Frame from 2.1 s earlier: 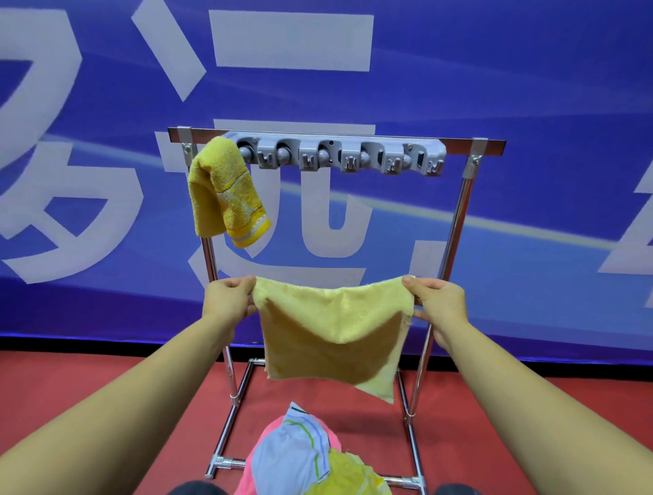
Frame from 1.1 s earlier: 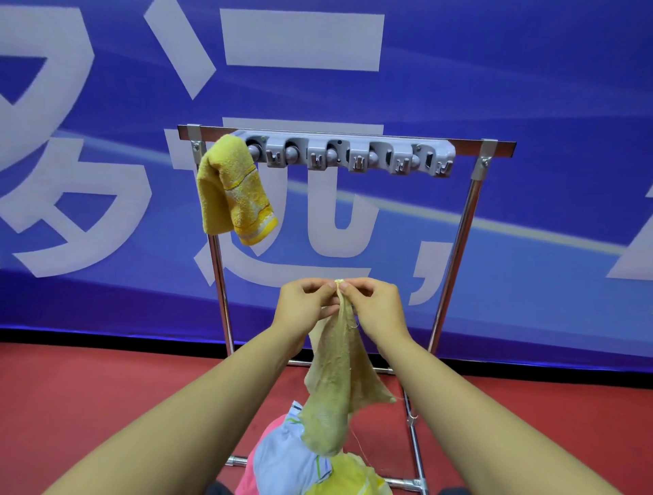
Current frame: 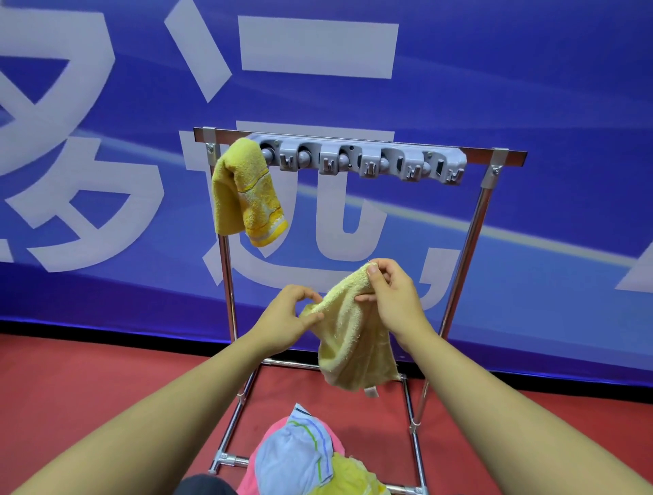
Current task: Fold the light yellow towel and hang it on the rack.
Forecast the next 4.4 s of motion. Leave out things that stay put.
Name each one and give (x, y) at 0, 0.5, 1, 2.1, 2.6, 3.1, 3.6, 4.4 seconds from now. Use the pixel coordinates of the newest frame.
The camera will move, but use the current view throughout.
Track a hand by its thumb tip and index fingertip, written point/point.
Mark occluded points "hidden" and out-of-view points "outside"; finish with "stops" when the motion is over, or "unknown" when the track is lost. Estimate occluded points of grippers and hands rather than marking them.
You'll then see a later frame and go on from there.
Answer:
light yellow towel: (353, 332) (355, 349) (353, 336) (356, 334) (361, 359) (360, 366) (346, 369) (342, 372)
left hand: (321, 314)/(321, 301) (318, 319)/(314, 310) (316, 323)/(327, 314) (326, 306)/(328, 301) (333, 342)/(370, 330) (328, 330)/(341, 307) (336, 322)/(333, 321) (317, 307)/(329, 311)
right hand: (372, 265)/(364, 268) (369, 264)/(362, 265) (376, 264)/(368, 267) (410, 282)/(403, 282) (400, 283)/(393, 284) (384, 290)/(380, 294) (349, 310)/(345, 313) (330, 329)/(340, 314)

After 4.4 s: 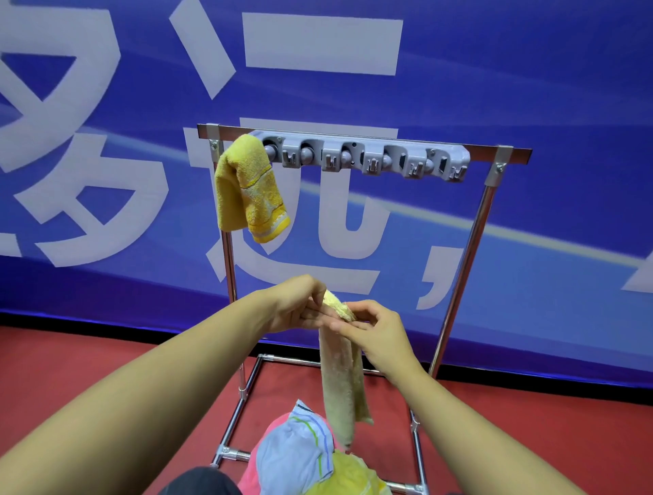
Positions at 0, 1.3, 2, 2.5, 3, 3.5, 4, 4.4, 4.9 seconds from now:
light yellow towel: (342, 367) (350, 347) (347, 339) (340, 287) (334, 254) (339, 258) (333, 304) (350, 310) (359, 315)
left hand: (318, 303)/(329, 307) (347, 285)/(340, 283) (364, 259)/(364, 257) (361, 192)/(354, 197) (354, 135)/(347, 140) (359, 151)/(353, 156) (298, 194)/(285, 201) (305, 214)/(284, 215) (335, 225)/(377, 271)
right hand: (331, 325)/(340, 310) (373, 277)/(370, 278) (348, 282)/(351, 261) (326, 305)/(333, 297) (319, 352)/(325, 339) (323, 289)/(330, 269) (337, 286)/(328, 261) (345, 266)/(350, 217) (368, 258)/(361, 222)

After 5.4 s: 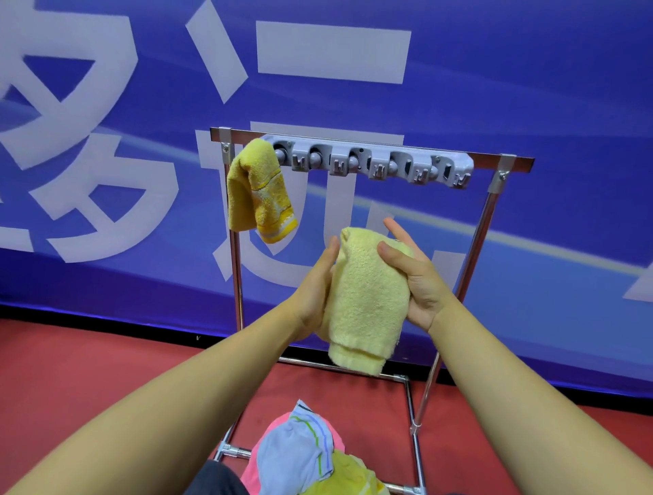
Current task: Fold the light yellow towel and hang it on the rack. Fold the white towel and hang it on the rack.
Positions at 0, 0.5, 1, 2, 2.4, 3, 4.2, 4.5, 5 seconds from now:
light yellow towel: (367, 299) (365, 310) (348, 316) (349, 316) (351, 286) (325, 212) (295, 186) (299, 199) (299, 199)
left hand: (338, 239)/(379, 266) (376, 297)/(372, 293) (359, 304)/(357, 299) (356, 336)/(352, 310) (368, 318)/(366, 278) (307, 194)/(313, 214) (298, 232)/(304, 209) (293, 246)/(300, 232) (319, 341)/(315, 315)
right hand: (376, 248)/(381, 223) (376, 251)/(387, 230) (384, 243)/(378, 259) (370, 259)/(380, 256) (352, 261)/(344, 271) (340, 197)/(335, 214) (300, 214)/(308, 189) (315, 229)/(324, 207) (340, 342)/(347, 316)

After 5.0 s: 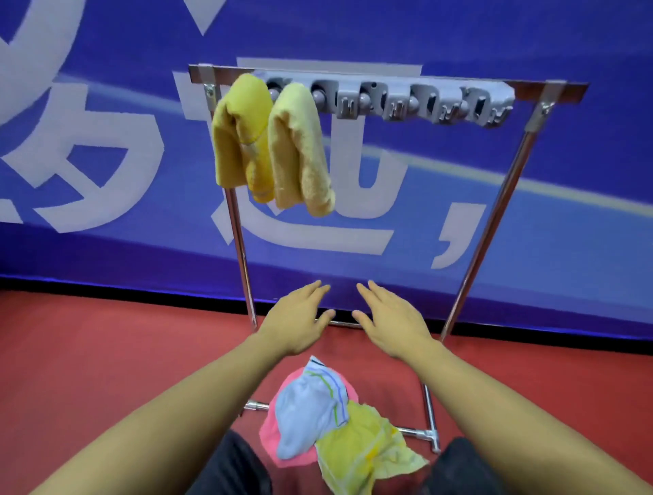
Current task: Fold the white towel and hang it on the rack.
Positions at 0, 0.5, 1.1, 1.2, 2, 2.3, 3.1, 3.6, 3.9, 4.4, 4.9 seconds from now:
white towel with stripes: (310, 406) (310, 406) (310, 406) (310, 406) (310, 381) (327, 384) (387, 380) (382, 334) (388, 275) (388, 266) (384, 292)
left hand: (333, 308)/(326, 280) (336, 374)/(327, 361) (323, 398)/(317, 385) (323, 397)/(316, 385) (324, 385)/(317, 379) (339, 363)/(338, 358) (409, 337)/(402, 340) (394, 253)/(399, 257) (404, 205)/(404, 205) (396, 178)/(400, 182) (378, 214)/(386, 229)
right hand: (356, 308)/(362, 279) (358, 393)/(359, 374) (340, 429)/(341, 422) (348, 429)/(344, 419) (338, 385)/(340, 386) (340, 334)/(340, 337) (373, 246)/(372, 255) (428, 269)/(413, 285) (424, 263)/(398, 291) (438, 243)/(428, 231) (393, 231)/(415, 196)

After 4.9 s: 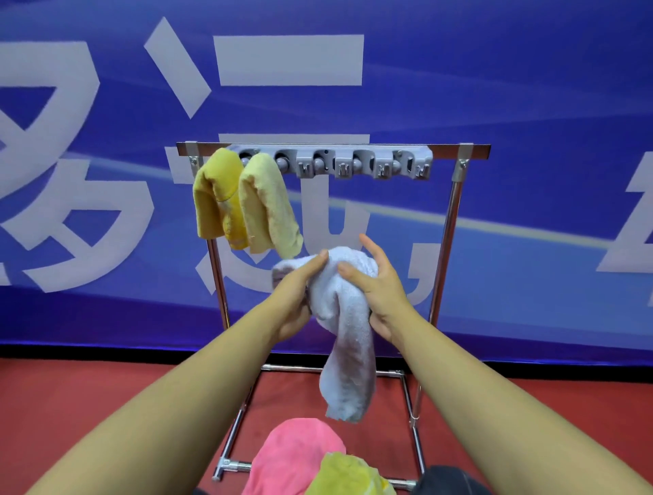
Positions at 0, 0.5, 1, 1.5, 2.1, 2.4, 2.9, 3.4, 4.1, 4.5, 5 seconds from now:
white towel with stripes: (345, 322) (344, 334) (295, 333) (307, 320) (312, 315) (312, 333) (316, 314) (319, 315) (326, 317) (325, 326) (317, 365)
left hand: (327, 252)/(339, 265) (313, 265)/(326, 272) (254, 256)/(266, 262) (242, 254)/(256, 264) (249, 262)/(248, 271) (241, 273)/(237, 284) (252, 277)/(254, 270) (252, 282)/(248, 267) (251, 285)/(244, 291) (247, 291)/(244, 296) (254, 331)/(250, 337)
right hand: (340, 265)/(358, 236) (348, 275)/(361, 249) (366, 326)/(362, 306) (362, 304)/(360, 278) (374, 273)/(372, 268) (383, 269)/(383, 267) (390, 274)/(395, 272) (392, 283)/(398, 277) (412, 280)/(418, 292) (410, 294)/(408, 294) (383, 328)/(384, 328)

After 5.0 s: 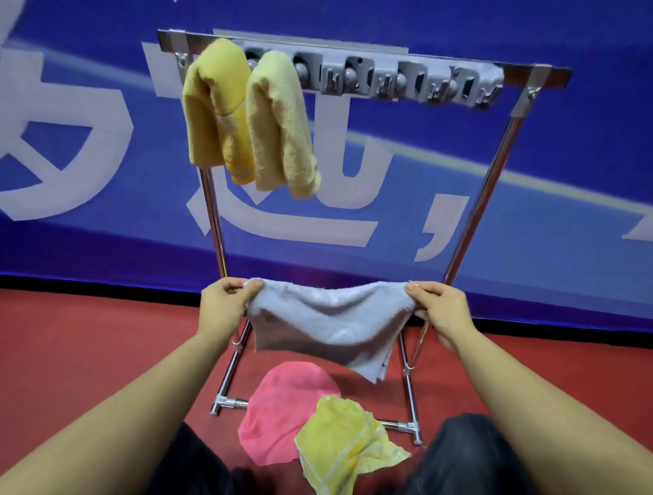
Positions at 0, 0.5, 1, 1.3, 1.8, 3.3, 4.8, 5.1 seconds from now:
white towel with stripes: (329, 322) (323, 372) (336, 344) (338, 357) (349, 339) (363, 339) (363, 351) (360, 360)
left hand: (260, 281)/(254, 288) (305, 310)/(304, 318) (338, 311)/(337, 314) (325, 291)/(343, 306) (317, 303)/(324, 295) (344, 345)/(333, 346) (338, 348)/(357, 328) (337, 371)/(356, 344)
right hand: (407, 287)/(407, 287) (360, 310)/(357, 313) (345, 310)/(345, 311) (345, 307)/(345, 306) (363, 299)/(364, 301) (387, 293)/(388, 295) (389, 300)/(389, 300) (373, 310)/(374, 310)

